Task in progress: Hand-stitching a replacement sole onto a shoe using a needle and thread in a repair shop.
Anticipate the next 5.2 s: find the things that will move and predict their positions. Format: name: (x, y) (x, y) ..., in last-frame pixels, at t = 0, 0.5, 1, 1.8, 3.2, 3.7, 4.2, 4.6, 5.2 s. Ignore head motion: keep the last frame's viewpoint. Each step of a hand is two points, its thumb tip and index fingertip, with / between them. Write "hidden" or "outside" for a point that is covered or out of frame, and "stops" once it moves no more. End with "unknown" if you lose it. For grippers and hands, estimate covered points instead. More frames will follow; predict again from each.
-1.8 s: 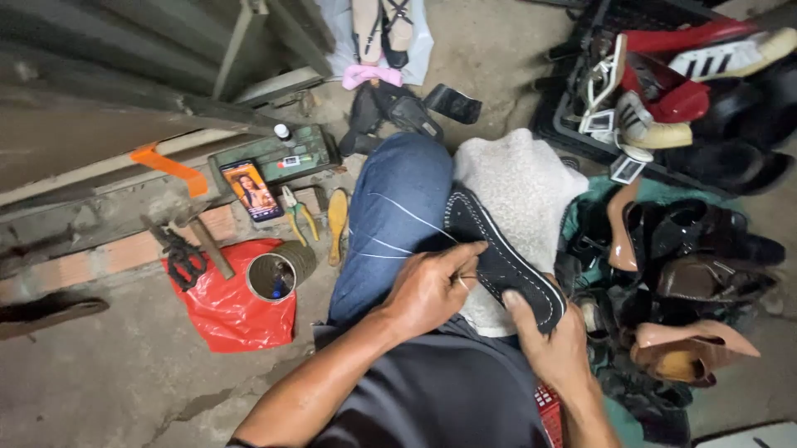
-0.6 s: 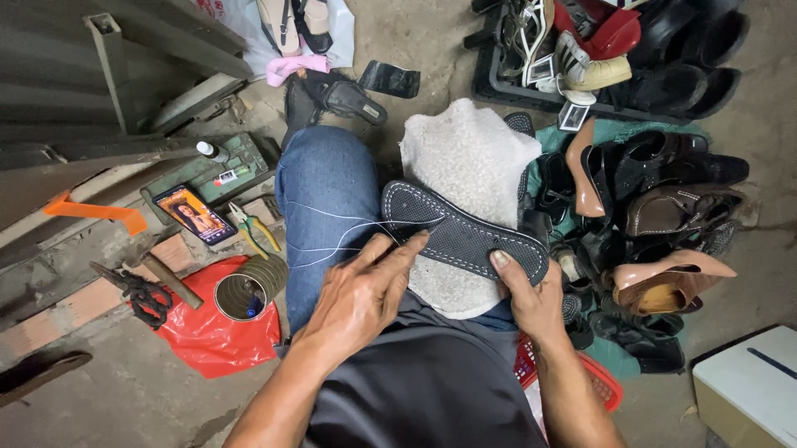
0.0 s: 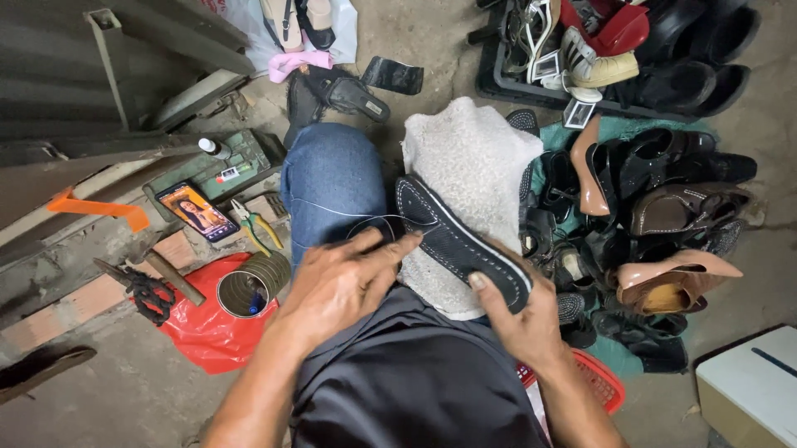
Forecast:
black sandal sole with white stitching: (462, 246) (436, 251) (443, 238) (452, 235) (447, 234) (406, 243) (417, 257) (422, 261) (404, 264)
wooden-handled stitching awl: (401, 243) (389, 235) (363, 251) (363, 251) (363, 251) (372, 232) (382, 236) (388, 243) (287, 271)
white thread: (367, 218) (342, 218) (331, 219) (331, 219) (331, 219) (331, 219) (366, 217) (374, 220) (355, 242)
left hand: (387, 259)/(420, 241) (382, 256)/(408, 226) (252, 235)/(220, 210) (263, 235)/(213, 225) (254, 216)/(260, 216) (363, 249)/(375, 216) (385, 235)/(382, 245) (401, 252)/(398, 243) (331, 284)/(287, 284)
right hand: (477, 277)/(474, 259) (450, 285)/(458, 247) (466, 274)/(474, 236) (477, 275)/(484, 236) (471, 271)/(480, 230) (451, 324)/(459, 247) (431, 241)/(433, 239) (440, 239)/(426, 231) (446, 268)/(437, 257)

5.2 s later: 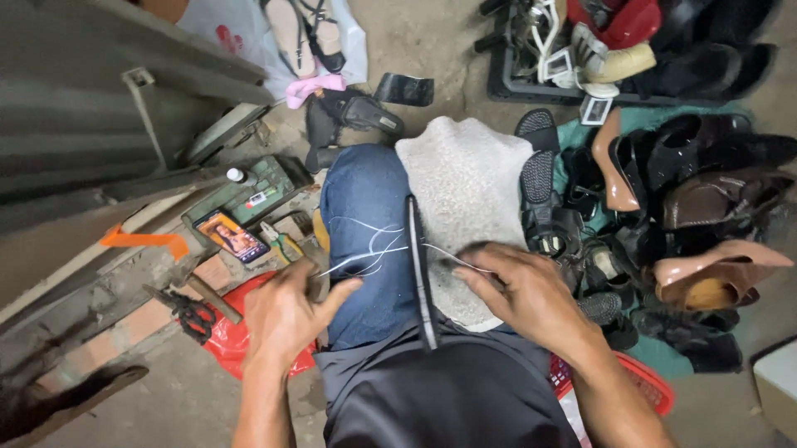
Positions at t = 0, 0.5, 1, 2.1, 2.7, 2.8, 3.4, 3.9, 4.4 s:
black sandal sole with white stitching: (421, 271) (421, 271) (448, 257) (452, 252) (455, 249) (454, 248) (444, 252) (441, 253) (447, 250)
wooden-handled stitching awl: (314, 279) (332, 273) (393, 256) (413, 268) hidden hidden hidden (417, 294) (427, 296)
white thread: (376, 250) (377, 241) (419, 250) (425, 236) (380, 255) (384, 253) (412, 231) (417, 229) (474, 251)
left hand: (355, 290)/(314, 291) (352, 267)/(349, 262) (406, 258)/(398, 229) (426, 282)/(431, 276) (238, 371)/(240, 386) (247, 397)/(248, 408) (402, 263)/(389, 227) (418, 283)/(424, 251) (423, 286)/(433, 249)
right hand: (464, 273)/(455, 262) (439, 367)/(436, 273) (468, 299)/(461, 243) (471, 289)/(471, 253) (483, 279)/(476, 246) (483, 279)/(478, 241) (464, 280)/(474, 282) (577, 252)/(572, 256) (463, 333)/(473, 245)

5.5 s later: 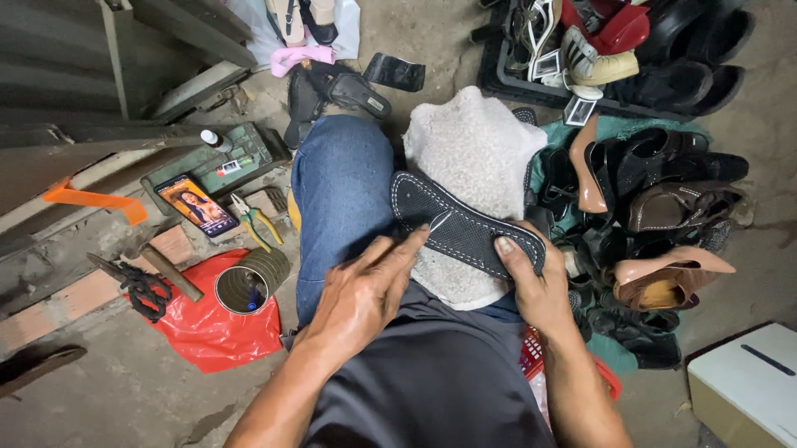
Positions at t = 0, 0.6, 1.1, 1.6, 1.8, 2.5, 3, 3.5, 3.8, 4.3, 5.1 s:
black sandal sole with white stitching: (467, 230) (469, 230) (454, 244) (435, 250) (426, 257) (428, 372) (423, 445) outside outside (393, 417) (409, 214)
wooden-handled stitching awl: (411, 240) (414, 238) (398, 241) (396, 238) (390, 241) (400, 329) hidden hidden hidden hidden hidden
white thread: (438, 221) (440, 220) (418, 235) (396, 257) (435, 229) (432, 316) (451, 363) (429, 368) (438, 356) (417, 340) hidden
left hand: (405, 263)/(428, 235) (404, 262)/(431, 238) (378, 255)/(414, 239) (380, 256)/(407, 227) (379, 254)/(392, 232) (396, 334)/(408, 329) (387, 382)/(394, 379) (391, 412)/(398, 404) (393, 397)/(400, 387) (366, 363)/(373, 356) (381, 203)/(384, 203)
right hand: (502, 239)/(491, 247) (504, 240)/(495, 251) (464, 278)/(468, 260) (424, 339)/(456, 253) (515, 227)/(541, 221) (457, 322)/(434, 313) (487, 366)/(471, 365) (444, 388)/(434, 365) (455, 376)/(446, 348) (427, 367)/(421, 326) (426, 211)/(410, 189)

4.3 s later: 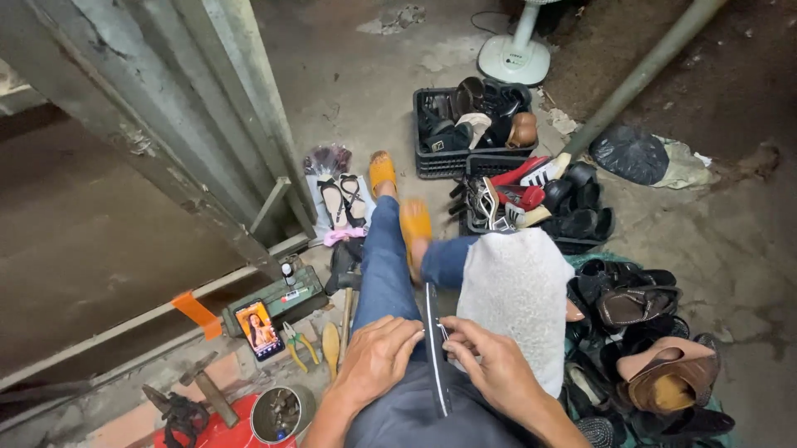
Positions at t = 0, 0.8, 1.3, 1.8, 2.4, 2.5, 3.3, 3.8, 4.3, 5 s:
black sandal sole with white stitching: (436, 350) (429, 285) (429, 284) (435, 302) (456, 293) (456, 297) (453, 309) (441, 312) stops
wooden-handled stitching awl: hidden hidden hidden hidden (388, 306) (395, 310) hidden hidden hidden (421, 326)
white thread: (443, 332) hidden hidden (398, 316) (419, 306) (424, 300) (433, 313) (339, 388) (394, 314) (393, 311)
left hand: (416, 339)/(420, 333) (411, 286)/(413, 288) (417, 292)/(416, 290) (370, 342)/(349, 358) (397, 308)/(398, 302) (409, 311)/(406, 288) (425, 318)/(422, 319) outside (342, 348)/(344, 330) (427, 320)/(434, 306)
right hand: (452, 350)/(445, 324) (438, 294)/(427, 282) (442, 303)/(431, 289) (463, 313)/(464, 318) (465, 309)/(461, 285) (469, 307)/(461, 298) (461, 312)/(470, 326) (468, 351)/(474, 334) (449, 297)/(444, 278) (460, 333)/(456, 313)

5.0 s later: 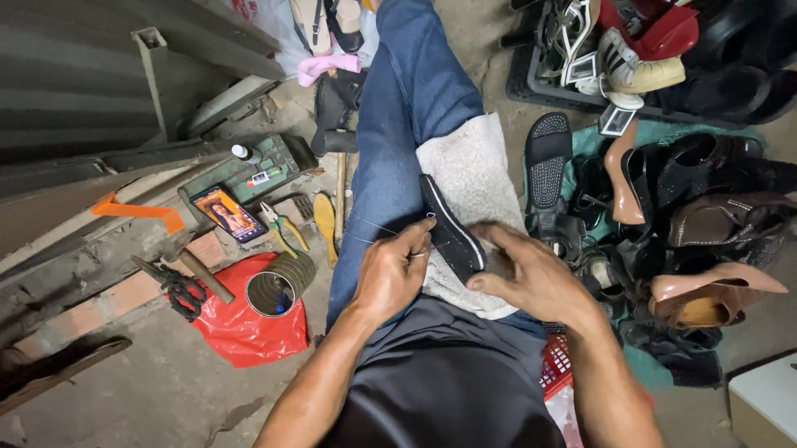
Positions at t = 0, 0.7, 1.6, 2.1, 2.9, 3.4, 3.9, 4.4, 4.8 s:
black sandal sole with white stitching: (452, 230) (489, 218) (489, 214) (460, 235) (455, 241) (459, 241) (467, 237) (467, 229) (466, 225)
wooden-handled stitching awl: (416, 254) (430, 230) (436, 225) (421, 232) (426, 230) (424, 234) (384, 250) (414, 269) (422, 231)
white thread: (380, 230) (447, 223) (388, 227) (434, 239) (462, 223) (458, 225) (421, 228) (410, 227) (440, 217)
left hand: (425, 246)/(438, 225) (424, 245)/(438, 225) (434, 242)/(453, 223) (415, 240)/(447, 228) (426, 232)/(427, 235) (436, 243)/(419, 243) (400, 250)/(385, 264) (438, 275)/(451, 266) (434, 232)/(430, 221)
right hand: (464, 286)/(468, 235) (502, 236)/(500, 246) (500, 225)/(501, 259) (456, 262)/(474, 239) (492, 267)/(484, 268) (485, 251)/(463, 208) (540, 275)/(549, 287) (465, 269)/(477, 215) (470, 266)/(502, 273)

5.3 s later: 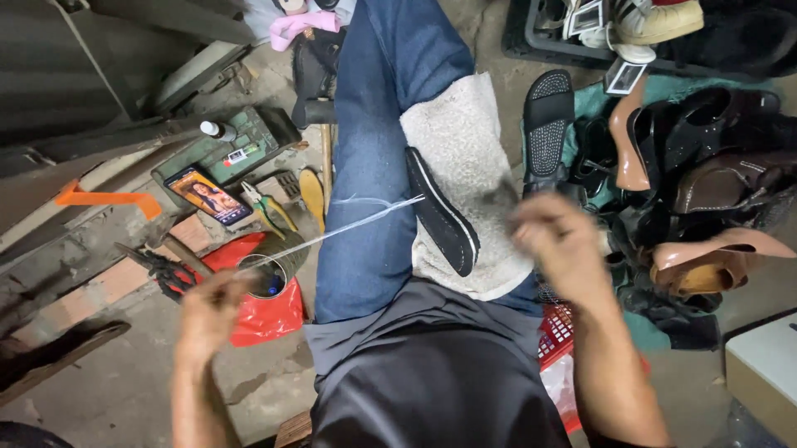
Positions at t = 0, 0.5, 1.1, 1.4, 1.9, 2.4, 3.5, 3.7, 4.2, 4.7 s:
black sandal sole with white stitching: (442, 213) (442, 213) (436, 208) (442, 209) (460, 204) (468, 193) (471, 199) (459, 206) (430, 219) (426, 225)
wooden-handled stitching awl: (228, 283) (273, 243) (313, 238) (354, 236) (424, 233) (412, 209) (420, 211) (409, 213) (400, 214) (408, 218)
white thread: (349, 227) (367, 213) (371, 209) (394, 198) (359, 209) (434, 197) (361, 210) (413, 205) (416, 213) (442, 213)
left hand: (244, 286)/(251, 281) (281, 247)/(275, 234) (309, 253)/(324, 236) (374, 230)/(376, 199) (425, 225)/(442, 198) (414, 218)/(426, 200) (410, 235)/(439, 210) (393, 233)/(431, 214) (386, 227)/(417, 212) (409, 222)/(415, 220)
right hand: (514, 227)/(514, 222) (463, 209)/(441, 175) (434, 280)/(443, 186) (463, 268)/(451, 186) (504, 251)/(504, 252) (491, 215)/(492, 227) (493, 222)/(492, 228) (467, 235)/(476, 234) (514, 208)/(512, 227) (469, 237)/(461, 238)

